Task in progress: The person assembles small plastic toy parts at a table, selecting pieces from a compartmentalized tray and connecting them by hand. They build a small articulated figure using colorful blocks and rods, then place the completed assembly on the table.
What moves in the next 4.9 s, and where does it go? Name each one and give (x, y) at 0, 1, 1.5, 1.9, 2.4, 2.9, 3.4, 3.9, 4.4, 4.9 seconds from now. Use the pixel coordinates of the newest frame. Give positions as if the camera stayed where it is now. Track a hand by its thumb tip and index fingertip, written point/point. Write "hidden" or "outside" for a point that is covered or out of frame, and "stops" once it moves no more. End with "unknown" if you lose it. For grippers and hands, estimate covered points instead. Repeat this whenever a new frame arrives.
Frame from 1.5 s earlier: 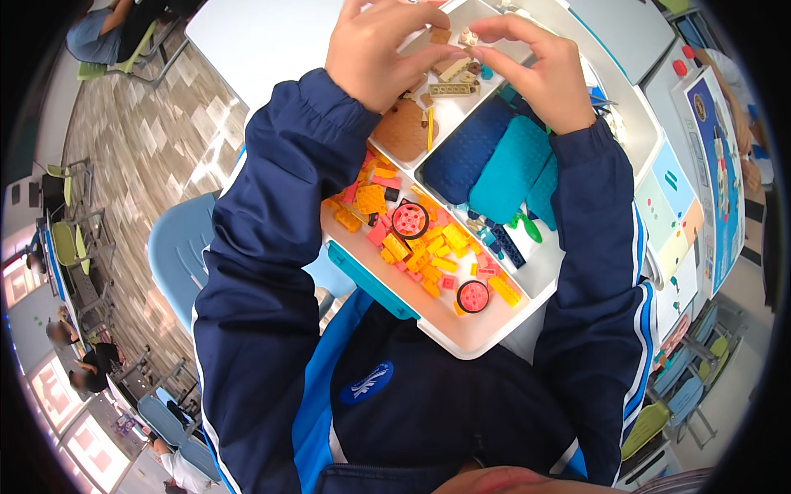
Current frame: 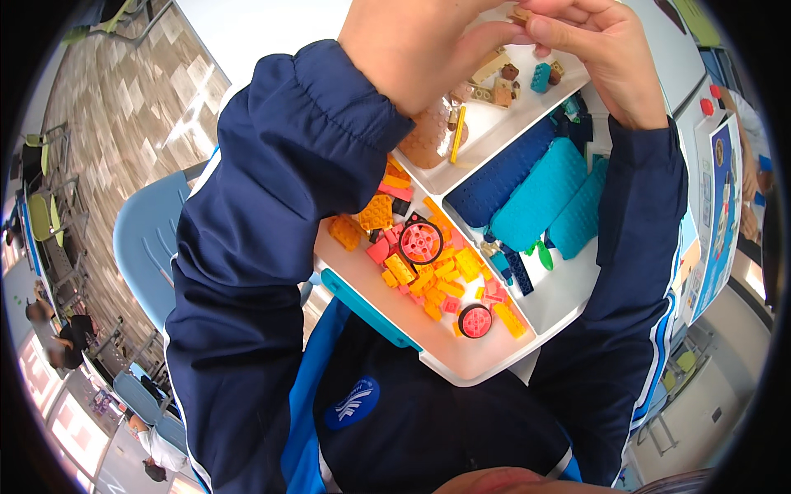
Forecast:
small tan brick: (520, 15) hidden hidden hidden outside (578, 315) (548, 444) (563, 401) (571, 371) (571, 371)
small tan brick: hidden hidden hidden hidden hidden (747, 278) (604, 401) (595, 391) (587, 382) (580, 374)
left hand: (514, 31)/outside outside outside outside outside (696, 242)/(746, 227) (535, 430)/(566, 437) (555, 352)/(574, 355) (542, 384)/(569, 377) (657, 128)/(657, 123)
right hand: (533, 21)/(532, 9) (449, 118)/(458, 108) (474, 108)/(473, 78) (501, 84)/(488, 57) (485, 65)/(480, 53) (738, 282)/(750, 247) (596, 399)/(610, 395) (569, 364)/(578, 361) stops

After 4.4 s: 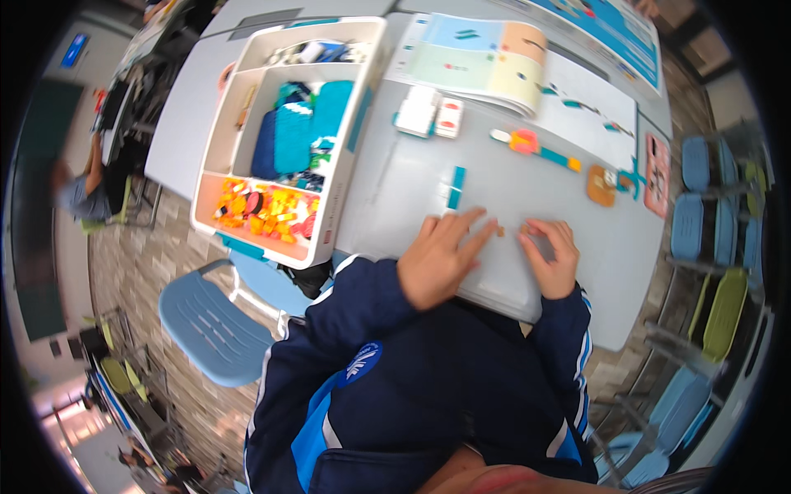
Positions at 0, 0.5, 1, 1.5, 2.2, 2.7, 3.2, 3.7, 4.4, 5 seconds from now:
black ribbed flexible rod: hidden hidden hidden (308, 33) (289, 64) (275, 56) (261, 49) (346, 80) (528, 195) (542, 203)
black ribbed flexible rod: hidden hidden hidden hidden hidden hidden (261, 49) (341, 79) (517, 188) hidden
left hand: (473, 266)/(492, 235) (319, 43)/(325, 39) (346, 59)/(344, 57) (302, 20)/(303, 15) (290, 68)/(293, 63) (281, 70)/(279, 66) (237, 42)/(252, 35) (252, 179)/(263, 151) (504, 200)/(518, 183) (529, 193)/(543, 185)
right hand: (525, 238)/(531, 225) (540, 239)/(545, 237) (542, 250)/(545, 246) (549, 252)/(551, 251) (533, 223)/(535, 218) (551, 269)/(556, 265) (563, 279)/(568, 276) (548, 277)/(556, 256) (545, 208)/(544, 197) (528, 236)/(532, 220)

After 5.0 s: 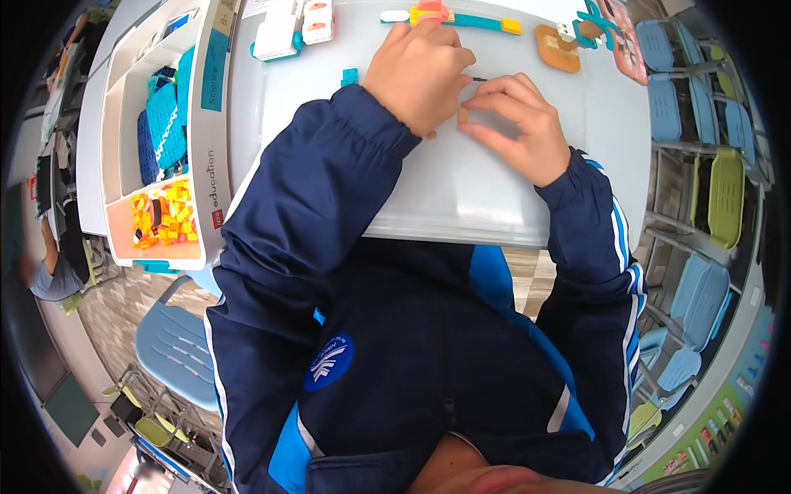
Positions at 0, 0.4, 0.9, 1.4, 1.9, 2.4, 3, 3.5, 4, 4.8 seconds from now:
small tan brick: (463, 116) (494, 89) (505, 85) (511, 89) (509, 90) (500, 97) (498, 93) (499, 97) (501, 94) (512, 84)
black ribbed flexible rod: (477, 80) (479, 52) (490, 80) (500, 92) (499, 88) (491, 95) (490, 94) (454, 110) (457, 103) (468, 64)
left hand: (455, 73)/(470, 57) (459, 58)/(472, 51) (475, 85)/(488, 73) (478, 96)/(490, 85) (482, 96)/(492, 84) (472, 97)/(482, 92) (482, 97)/(489, 88) (476, 109)/(479, 111) (478, 110)/(481, 105) (461, 96)/(475, 90)
right hand: (473, 127)/(470, 104) (498, 107)/(497, 82) (510, 109)/(512, 84) (516, 112)/(515, 81) (515, 109)/(506, 76) (503, 115)/(499, 99) (503, 112)/(496, 92) (507, 115)/(506, 103) (510, 115)/(507, 97) (525, 95)/(509, 72)

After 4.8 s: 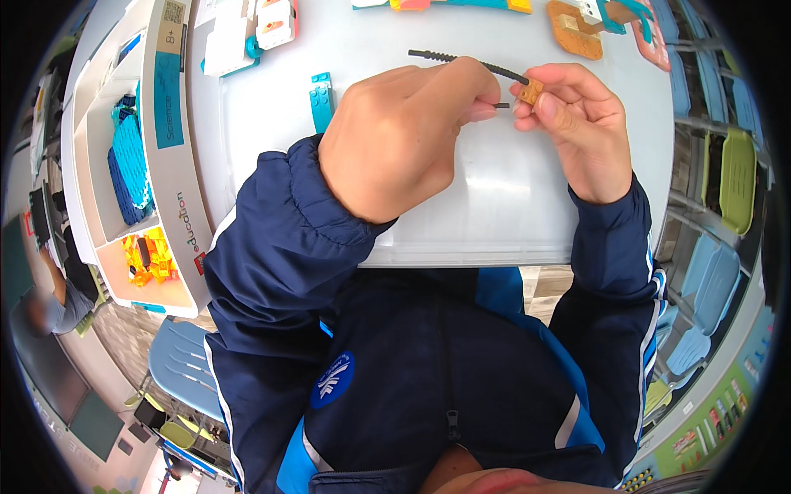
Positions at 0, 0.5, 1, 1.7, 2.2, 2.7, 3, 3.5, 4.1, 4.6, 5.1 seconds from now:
small tan brick: hidden hidden hidden hidden hidden hidden (425, 149) (425, 149) (431, 151) (436, 154) (447, 171)
small tan brick: (531, 93) (516, 105) (514, 104) (512, 103) (505, 117) (524, 97) (533, 92) (495, 137) hidden hidden hidden
black ribbed flexible rod: (470, 62) (451, 76) (446, 85) (448, 72) (448, 82) (465, 53) (503, 28) (496, 63) (516, 98) (491, 159) (500, 164)
black ribbed flexible rod: (499, 106) hidden hidden (496, 104) (495, 120) (486, 87) (495, 34) (488, 63) (510, 97) (468, 167) (467, 176)
left hand: (463, 105)/(481, 99) (451, 111)/(488, 102) (432, 128)/(483, 106) (466, 99)/(481, 92) (437, 118)/(483, 107) (473, 96)/(486, 65) (478, 58)/(463, 6) (485, 85)/(489, 49) (435, 165)/(445, 150) (435, 179)/(441, 120) (440, 191)/(447, 138)
right hand: (545, 103)/(523, 70) (527, 116)/(510, 88) (506, 129)/(495, 107) (525, 111)/(507, 88) (516, 122)/(499, 105) (536, 104)/(522, 81) (540, 105)/(545, 85) (492, 99)/(473, 35) (518, 113)/(494, 90) (486, 182)/(471, 158) (484, 183)/(475, 167)

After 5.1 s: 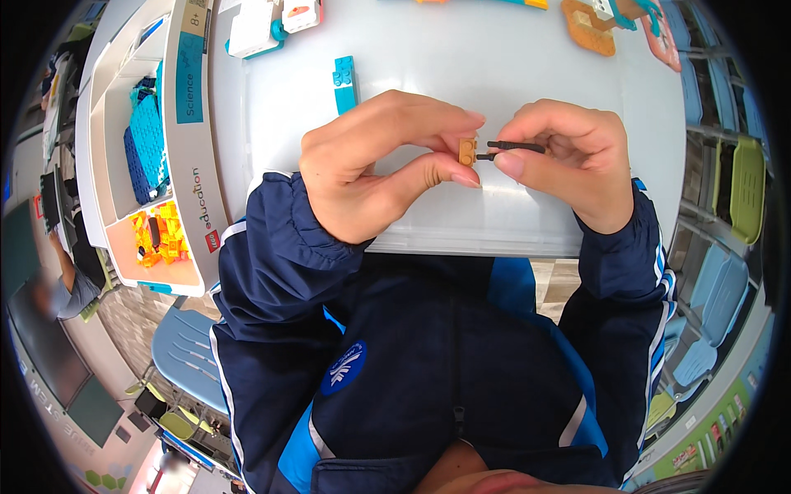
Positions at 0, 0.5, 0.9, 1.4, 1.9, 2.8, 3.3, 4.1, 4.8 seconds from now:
small tan brick: (467, 151) (463, 153) (461, 155) (463, 134) (465, 137) (466, 153) (463, 145) (458, 133) (425, 107)
black ribbed flexible rod: (519, 146) (511, 150) (505, 150) (494, 132) (522, 134) (482, 141) (496, 138) (516, 133) (455, 100)
black ribbed flexible rod: (487, 157) (479, 160) (474, 158) (483, 140) (480, 140) (482, 152) (486, 160) (473, 140) (456, 109)
left hand: (460, 171)/(468, 118) (458, 170)/(463, 128) (458, 166)/(463, 134) (450, 151)/(460, 108) (453, 157)/(462, 111) (455, 163)/(463, 134) (460, 166)/(474, 137) (438, 135)/(453, 116) (411, 118)/(418, 91)
right hand: (504, 164)/(495, 148) (496, 166)/(492, 158) (487, 162)/(481, 152) (491, 149)/(482, 132) (492, 140)/(499, 130) (492, 143)/(497, 138) (488, 142)/(488, 139) (489, 139)/(475, 137) (487, 116)/(482, 98)

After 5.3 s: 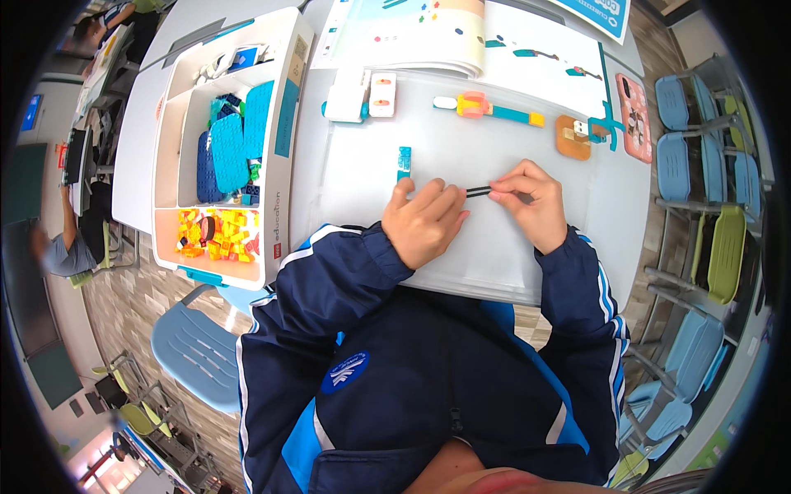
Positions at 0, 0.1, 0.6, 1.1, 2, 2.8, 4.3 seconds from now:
small tan brick: (447, 188) (447, 188) (444, 185) (361, 221) hidden hidden (328, 181)
black ribbed flexible rod: (478, 189) (478, 188) (468, 188) (369, 223) hidden hidden (340, 185)
black ribbed flexible rod: (478, 194) (478, 194) (467, 195) (367, 230) hidden hidden (339, 191)
left hand: (457, 209)/(464, 194) (456, 206)/(463, 194) (434, 229)/(440, 197) (174, 279)/(167, 271) (220, 233)/(213, 218) (191, 234)/(200, 221) (205, 266)/(199, 250)
right hand: (493, 195)/(492, 186) (494, 196)/(493, 185) (496, 201)/(497, 178) (424, 224)/(408, 224) (287, 223)/(285, 205) (256, 235)/(235, 225) (283, 278)/(244, 258)

